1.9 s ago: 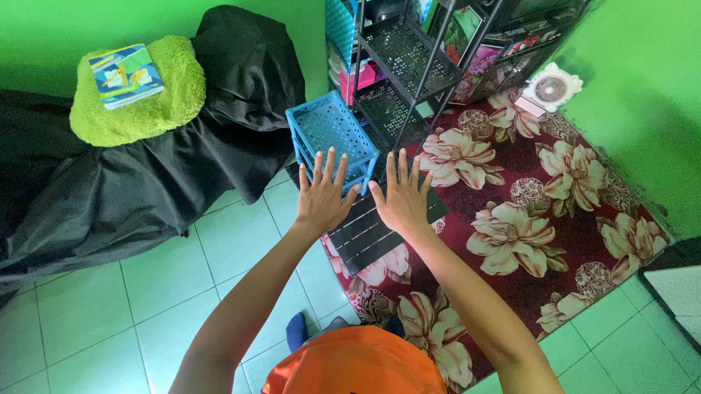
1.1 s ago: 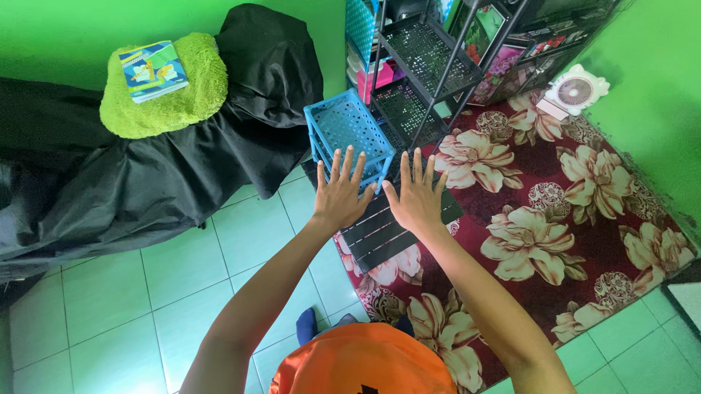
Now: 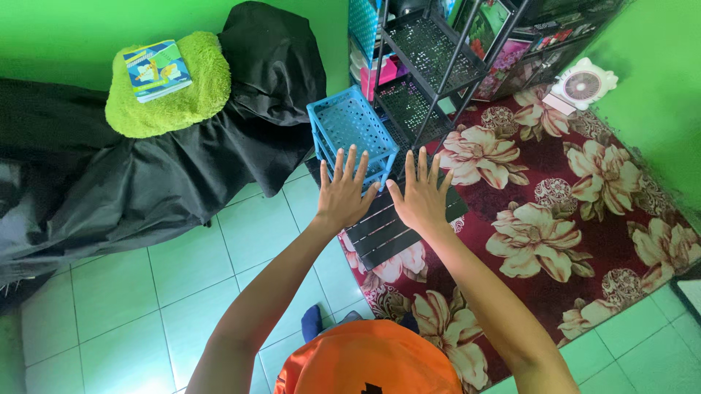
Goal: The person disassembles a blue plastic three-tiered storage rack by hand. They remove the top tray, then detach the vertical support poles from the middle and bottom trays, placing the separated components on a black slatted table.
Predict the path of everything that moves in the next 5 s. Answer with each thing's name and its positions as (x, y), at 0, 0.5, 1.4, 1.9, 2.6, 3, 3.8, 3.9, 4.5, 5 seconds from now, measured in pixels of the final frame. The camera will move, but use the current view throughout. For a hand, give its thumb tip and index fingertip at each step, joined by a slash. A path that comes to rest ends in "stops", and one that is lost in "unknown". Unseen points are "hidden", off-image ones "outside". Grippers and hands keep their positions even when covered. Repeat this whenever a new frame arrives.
blue perforated plastic tray: (353, 128) (353, 128) (353, 128) (353, 128) (353, 128) (353, 128) (391, 80) (389, 86) (382, 142) (381, 137)
blue plastic tiered rack with poles: (348, 162) (348, 162) (348, 162) (348, 162) (348, 162) (382, 153) (388, 148) (390, 152) (383, 193) (383, 192)
left hand: (377, 185)/(364, 153) (371, 179)/(359, 146) (386, 167)/(366, 138) (386, 175)/(367, 149) (386, 201)/(342, 167) (380, 188)/(350, 162) (362, 177)/(344, 151) (357, 173)/(339, 149) (367, 172)/(351, 158) (364, 165)/(358, 165)
right hand: (390, 183)/(413, 152) (384, 175)/(410, 145) (396, 165)/(415, 135) (398, 168)/(416, 140) (404, 189)/(426, 166) (404, 186)/(422, 164) (412, 178)/(418, 168) (412, 179)/(419, 168) (421, 154)/(421, 152) (416, 152)/(415, 149)

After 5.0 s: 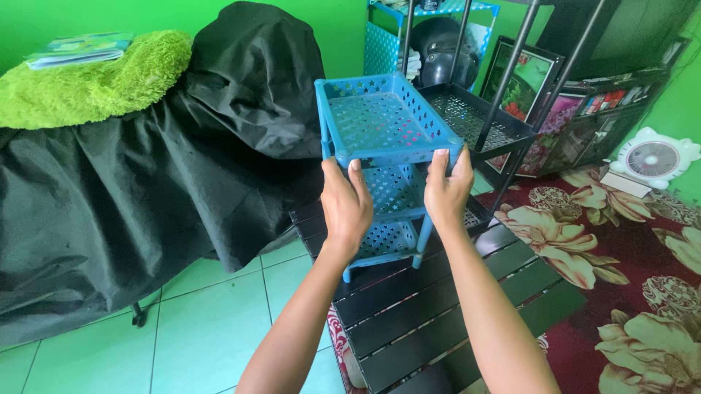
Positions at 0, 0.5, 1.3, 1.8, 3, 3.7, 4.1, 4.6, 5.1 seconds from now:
blue perforated plastic tray: (383, 118) (387, 118) (387, 115) (390, 123) (442, 149) (435, 153) (420, 146) (403, 148) (363, 156)
blue plastic tiered rack with poles: (386, 202) (388, 211) (383, 213) (363, 214) (399, 233) (395, 235) (389, 227) (380, 243) (359, 260)
left hand: (355, 161)/(345, 165) (356, 161)/(345, 160) (363, 166)/(350, 150) (389, 174)/(372, 160) (348, 142)/(346, 123) (338, 135)/(339, 122) (314, 122)/(326, 114) (326, 206)/(326, 180) (307, 205)/(298, 187)
right hand: (441, 147)/(438, 149) (445, 142)/(435, 150) (453, 139)/(446, 146) (421, 188)/(402, 185) (539, 208)/(508, 218) (531, 220)/(495, 225) (531, 218)/(539, 206) (474, 216)/(484, 200) (417, 242)/(431, 225)

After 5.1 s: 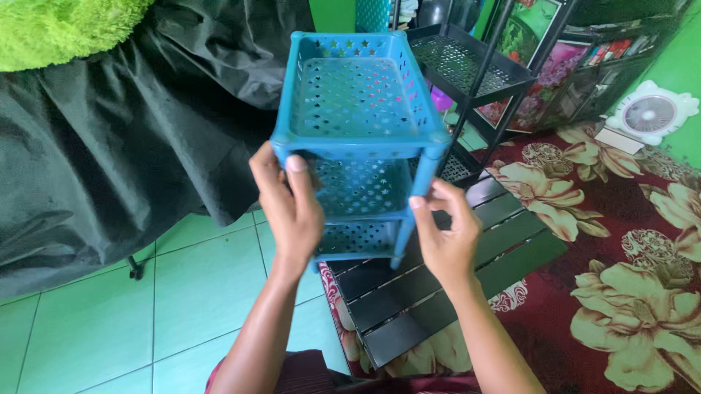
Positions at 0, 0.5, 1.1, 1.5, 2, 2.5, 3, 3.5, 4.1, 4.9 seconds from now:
blue perforated plastic tray: (355, 96) (298, 85) (300, 102) (337, 108) (393, 106) (401, 106) (404, 112) (406, 104) stops
blue plastic tiered rack with poles: (356, 197) (310, 175) (327, 183) (342, 199) (381, 196) (384, 193) (386, 197) stops
left hand: (295, 161)/(284, 145) (202, 113)/(209, 107) (193, 111)/(213, 115) (220, 93)/(237, 97) (310, 82)/(312, 66) (274, 147)/(280, 99) (328, 145)/(300, 130) (329, 125)/(304, 111) (319, 129)/(278, 118) (295, 131)/(288, 122)
right hand: (416, 201)/(430, 182) (413, 123)/(411, 121) (413, 92)/(405, 98) (459, 117)/(451, 121) (511, 155)/(514, 159) (510, 154)/(508, 155) (508, 151)/(508, 156) (504, 140)/(502, 155) (506, 136)/(499, 149) (371, 171)/(373, 163)

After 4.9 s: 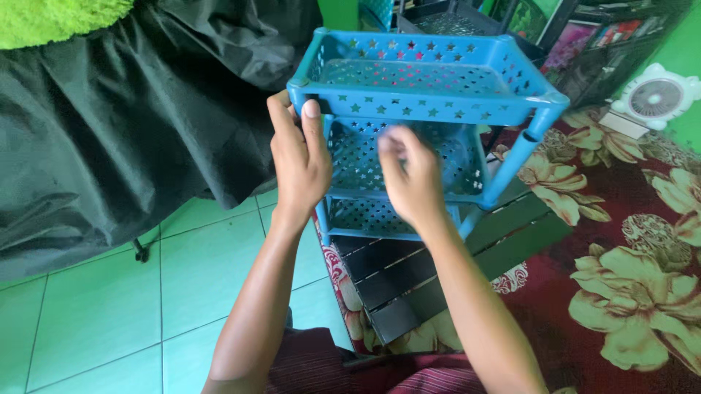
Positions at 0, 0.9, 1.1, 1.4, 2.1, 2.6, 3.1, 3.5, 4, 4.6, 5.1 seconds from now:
blue perforated plastic tray: (422, 79) (431, 81) (429, 80) (428, 74) (409, 78) (409, 79) (408, 75) (422, 68) (498, 85) (627, 190) (528, 214)
blue plastic tiered rack with poles: (400, 175) (415, 173) (415, 173) (420, 172) (395, 168) (402, 173) (404, 174) (404, 175) (404, 175) (404, 175) (396, 175)
left hand: (311, 104)/(302, 95) (317, 116)/(300, 100) (317, 115)/(298, 100) (317, 114)/(297, 100) (308, 101)/(296, 92) (295, 100)/(288, 93) (290, 99)/(282, 86) (290, 97)/(283, 84) (333, 97)/(309, 65) (306, 218)/(267, 185) (336, 222)/(329, 211)
right hand: (384, 149)/(386, 141) (307, 116)/(308, 106) (305, 125)/(306, 112) (299, 130)/(299, 118) (532, 158)/(511, 182) (512, 74)/(499, 72) (502, 58)/(498, 49) (549, 39)/(550, 31) outside (668, 265)/(686, 256) (531, 252)/(537, 262)

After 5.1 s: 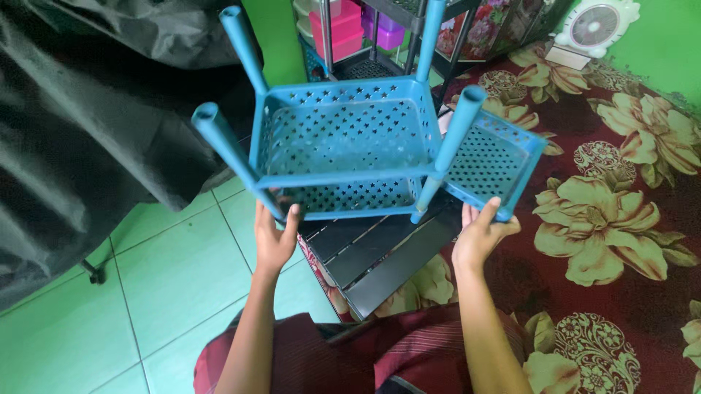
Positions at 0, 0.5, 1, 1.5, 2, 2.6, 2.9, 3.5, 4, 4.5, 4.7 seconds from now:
blue perforated plastic tray: (487, 162) (485, 156) (469, 159) stops
blue plastic tiered rack with poles: (345, 144) (337, 138) (307, 137) (318, 136) (308, 135) (311, 139) (316, 137) stops
left hand: (293, 206)/(283, 196) (276, 198)/(269, 183) (253, 203)/(244, 187) (258, 197)/(252, 184) (247, 193)/(241, 185) (231, 178)/(218, 165) (232, 171)/(221, 161) (238, 169)/(224, 159) (238, 171)/(225, 160) (236, 167)/(225, 159) (236, 165)/(225, 156)
right hand: (495, 200)/(502, 208) (448, 206)/(464, 213) (441, 207)/(449, 215) (440, 191)/(444, 180) (389, 178)/(386, 172) (392, 164)/(393, 162) (399, 155)/(401, 157) stops

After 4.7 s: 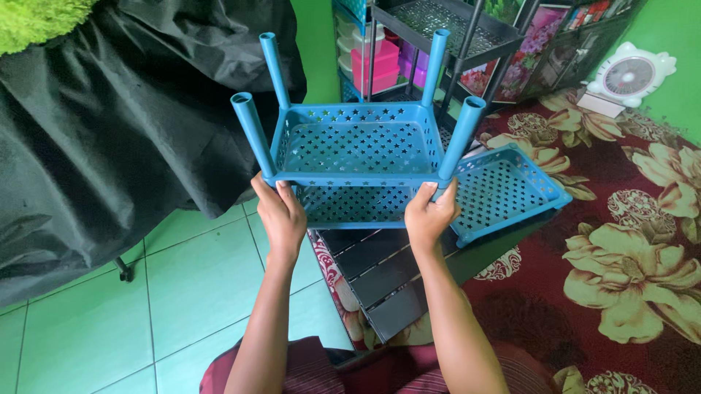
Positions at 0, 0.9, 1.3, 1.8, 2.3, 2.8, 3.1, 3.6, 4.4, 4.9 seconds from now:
blue plastic tiered rack with poles: (359, 155) (350, 151) (340, 145) (349, 149) (349, 148) (357, 149) (357, 148) (357, 146) (358, 143) (310, 148)
left hand: (279, 178)/(269, 170) (268, 153)/(262, 147) (260, 126)/(263, 120) (276, 117)/(270, 103) (353, 201)/(318, 165) (330, 196)/(301, 173) (326, 199)/(311, 194) (324, 193)/(306, 185) (321, 189)/(309, 182) (221, 173)/(225, 172)
right hand: (432, 179)/(434, 179) (400, 186)/(402, 188) (395, 203)/(389, 202) (430, 164)/(435, 155) (421, 164)/(426, 164) (415, 171)/(421, 169) (413, 173)/(418, 171) (415, 166)/(418, 175) (429, 174)/(410, 182) (411, 154)/(402, 153)

